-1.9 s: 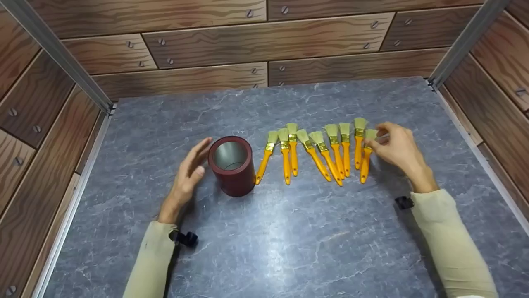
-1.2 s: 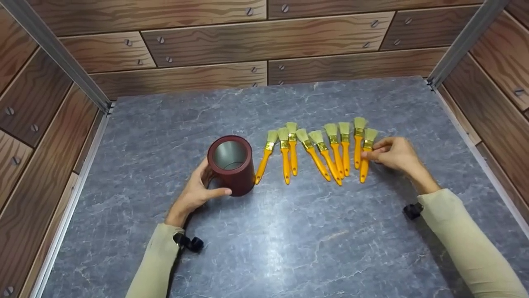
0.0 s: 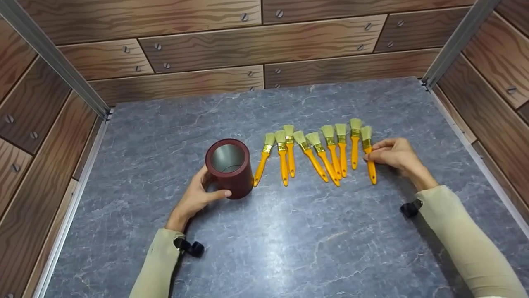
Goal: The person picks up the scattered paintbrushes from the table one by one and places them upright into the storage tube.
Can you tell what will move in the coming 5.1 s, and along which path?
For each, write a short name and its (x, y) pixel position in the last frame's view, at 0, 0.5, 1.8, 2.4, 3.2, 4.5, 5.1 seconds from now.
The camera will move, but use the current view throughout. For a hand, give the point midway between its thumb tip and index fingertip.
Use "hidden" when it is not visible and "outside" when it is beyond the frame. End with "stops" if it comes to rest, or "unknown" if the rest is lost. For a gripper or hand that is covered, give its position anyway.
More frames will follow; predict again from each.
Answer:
yellow-handled paintbrush: (369, 155) (369, 145) (285, 124) (250, 124) (228, 133) (226, 163) (226, 163)
right hand: (371, 158) (370, 148) (291, 131) (258, 133) (235, 141) (267, 135) (303, 130)

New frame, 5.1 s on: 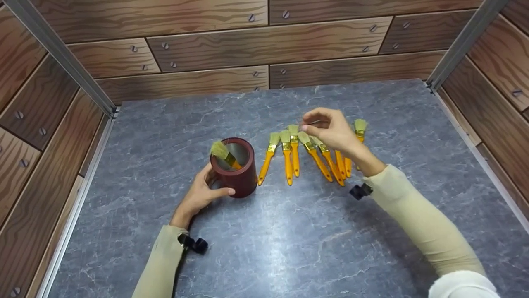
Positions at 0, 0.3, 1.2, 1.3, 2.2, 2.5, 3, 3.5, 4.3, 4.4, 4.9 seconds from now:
yellow-handled paintbrush: (360, 139) (360, 139) (360, 139) (360, 143) (358, 143) (357, 143) (360, 142) (348, 128) (299, 118) (294, 117) (269, 118)
right hand: (309, 130) (324, 130) (359, 148) (360, 149) (362, 151) (361, 151) (364, 150) (350, 140) (305, 133) (300, 133) (277, 134)

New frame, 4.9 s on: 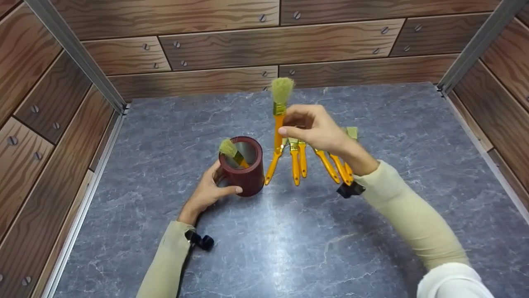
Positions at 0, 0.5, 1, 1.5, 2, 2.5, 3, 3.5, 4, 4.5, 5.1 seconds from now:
yellow-handled paintbrush: (279, 117) (255, 118) (243, 126) (240, 156) stops
yellow-handled paintbrush: (352, 137) (352, 137) (352, 137) (352, 137) (352, 137) (352, 137) (352, 137) (352, 137) (352, 137) (358, 150) (358, 150)
right hand: (286, 134) (261, 133) (251, 136) (252, 138) (270, 137) (301, 135) (331, 140) (351, 149) (357, 158) stops

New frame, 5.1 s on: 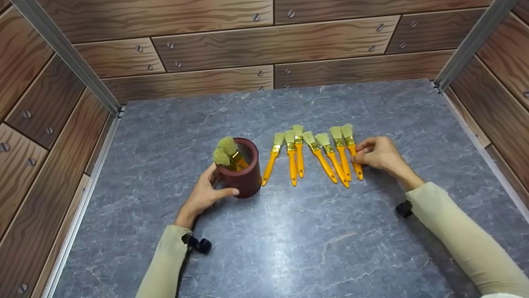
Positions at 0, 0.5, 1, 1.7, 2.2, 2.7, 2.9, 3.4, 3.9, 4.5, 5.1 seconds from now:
yellow-handled paintbrush: (353, 151) (356, 148) (350, 134) (313, 125) (278, 122) (247, 128) (236, 133) (232, 135) (236, 162) stops
right hand: (358, 159) (360, 155) (354, 145) (318, 140) (285, 138) (256, 143) (245, 147) (240, 148) (241, 148) (262, 145) (303, 141)

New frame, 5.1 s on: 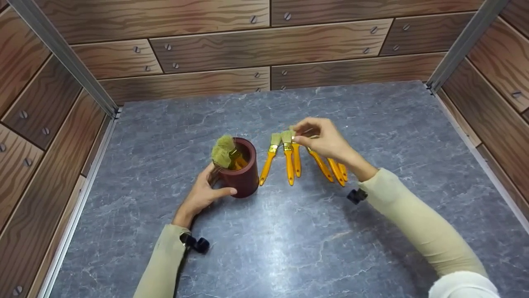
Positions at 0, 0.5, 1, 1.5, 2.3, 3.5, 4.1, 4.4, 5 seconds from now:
yellow-handled paintbrush: (342, 169) (342, 169) (342, 169) (336, 151) (337, 153) (316, 131) (285, 123) (271, 123) (243, 126)
right hand: (300, 140) (326, 145) (341, 154) (343, 161) (343, 163) (321, 143) (292, 137) (278, 137) (251, 139)

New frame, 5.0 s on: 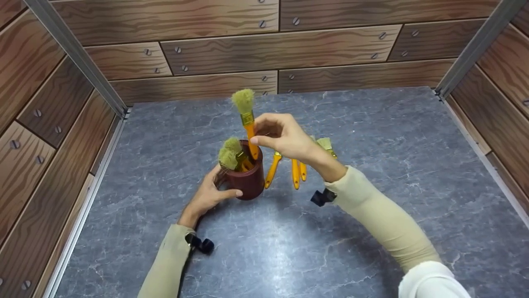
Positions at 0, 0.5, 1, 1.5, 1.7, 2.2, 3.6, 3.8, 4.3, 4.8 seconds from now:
yellow-handled paintbrush: (250, 128) (241, 143) (242, 160) stops
yellow-handled paintbrush: (331, 152) (331, 152) (331, 152) (331, 152) (331, 152) (331, 152) (331, 152) (331, 152) (343, 162) (344, 158)
right hand: (258, 141) (249, 144) (253, 146) (275, 143) (286, 141) (305, 143) (341, 169) stops

